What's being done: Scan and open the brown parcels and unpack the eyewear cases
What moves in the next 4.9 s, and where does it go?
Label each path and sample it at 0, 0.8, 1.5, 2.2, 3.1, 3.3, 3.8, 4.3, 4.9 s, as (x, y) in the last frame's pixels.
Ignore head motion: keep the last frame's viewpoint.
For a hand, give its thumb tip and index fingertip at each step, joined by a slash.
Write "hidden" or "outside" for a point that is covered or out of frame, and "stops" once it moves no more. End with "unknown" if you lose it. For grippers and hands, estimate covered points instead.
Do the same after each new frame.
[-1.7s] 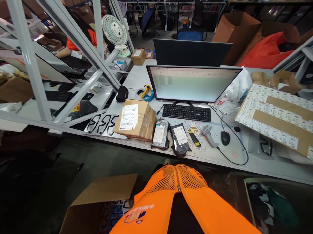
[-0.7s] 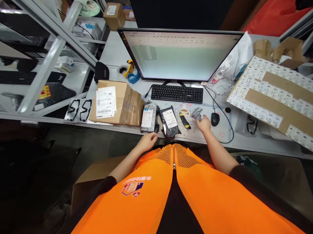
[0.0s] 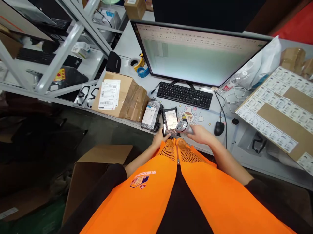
black plastic mailer bag: (170, 121) (170, 121) (168, 120) (176, 124) (176, 129) (178, 130) (176, 133) (176, 134) (174, 138)
grey barcode scanner: (185, 127) (202, 121) stops
yellow and black utility knife: (186, 125) (186, 125) (186, 125) (193, 125) (197, 123) (193, 121) (191, 126) stops
white and orange eyewear box: hidden hidden hidden hidden hidden hidden (176, 129) (177, 128) (176, 136)
left hand: (169, 134)/(164, 129) (173, 127)/(167, 117) (172, 130)/(164, 117) (170, 126)/(172, 119) (165, 128)/(168, 128) (171, 130)/(173, 127) (171, 123)/(171, 124) (176, 122)/(176, 121) (176, 121)/(175, 124)
right hand: (189, 134)/(189, 131) (200, 127)/(208, 121) (193, 107)/(196, 102) (194, 129)/(192, 125) (194, 124)/(199, 124) (191, 123)/(196, 123) (182, 128)/(182, 127) (187, 122)/(183, 127) (178, 123)/(178, 127)

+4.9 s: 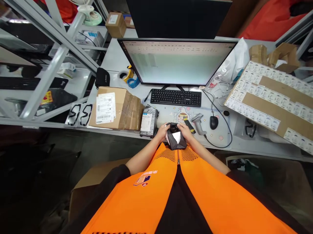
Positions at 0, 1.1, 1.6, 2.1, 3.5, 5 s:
black plastic mailer bag: (175, 139) (176, 146) (175, 148) (173, 148) hidden hidden
white and orange eyewear box: (176, 136) (176, 139) (175, 139) (173, 136) (189, 132) (151, 149)
left hand: (174, 123)/(173, 125) (174, 147)/(177, 133) (172, 145)/(168, 142) (166, 147)/(168, 141) (168, 127)/(172, 128) (135, 155)/(140, 151)

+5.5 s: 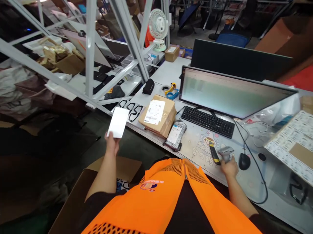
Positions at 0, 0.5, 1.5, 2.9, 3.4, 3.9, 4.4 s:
grey plastic mailer bag: (176, 135) (176, 135) (176, 135) (190, 139) stops
grey barcode scanner: (226, 154) (227, 157) (229, 150) (207, 140) (224, 149) stops
white and orange eyewear box: (118, 123) (113, 106) (115, 102) stops
left hand: (112, 129)/(111, 131) (119, 115)/(108, 110) (158, 156)/(157, 154) (185, 150)/(183, 136) (184, 151)/(184, 138) (184, 151)/(183, 138) (183, 151)/(182, 136)

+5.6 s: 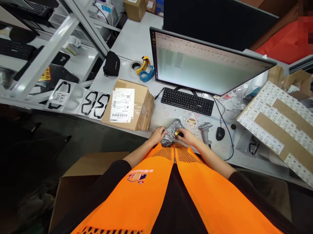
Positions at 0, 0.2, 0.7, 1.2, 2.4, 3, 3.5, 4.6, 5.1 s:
yellow and black utility knife: (179, 134) (180, 140) (180, 140) (181, 141) (183, 140) (178, 138) (193, 132) (196, 139) (196, 139)
left hand: (166, 131)/(166, 131) (167, 135)/(163, 133) (164, 141)/(163, 136) (167, 137)/(168, 137) (173, 134)/(170, 122) (170, 129)/(168, 126) (169, 127)/(168, 126) (161, 122)/(162, 123) (173, 126)/(172, 118)
right hand: (178, 136)/(175, 133) (179, 141)/(175, 137) (178, 143)/(175, 138) (180, 143)/(177, 139) (182, 143)/(179, 138) (177, 140)/(175, 137) (192, 133)/(193, 131) (187, 130)/(186, 129) (179, 124)/(179, 123)

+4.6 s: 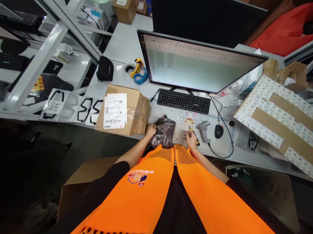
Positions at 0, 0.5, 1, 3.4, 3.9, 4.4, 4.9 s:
grey plastic mailer bag: (164, 132) (169, 133) (170, 137) (166, 135) (166, 140) (193, 155) hidden
white and orange eyewear box: hidden (171, 127) (171, 129) (157, 131) (162, 133) (182, 138) (180, 129)
left hand: (159, 122)/(160, 123) (170, 125)/(169, 117) (166, 121)/(166, 121) (160, 127)/(161, 130) (162, 140)/(166, 123) (180, 137)/(184, 124) (170, 126)/(172, 120)
right hand: (185, 128)/(185, 127) (177, 122)/(177, 122) (178, 122)/(179, 122) (167, 142)/(168, 127) (165, 143)/(167, 132) (206, 146)/(202, 152) unknown

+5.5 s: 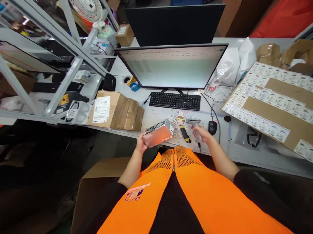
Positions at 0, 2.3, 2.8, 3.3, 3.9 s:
grey barcode scanner: (195, 127) (186, 121) (193, 126) stops
white and orange eyewear box: (158, 133) hidden (78, 112) stops
right hand: (191, 127)/(191, 129) (184, 119)/(190, 114) (205, 131)/(213, 125) (210, 127)/(216, 121) (208, 132)/(212, 127)

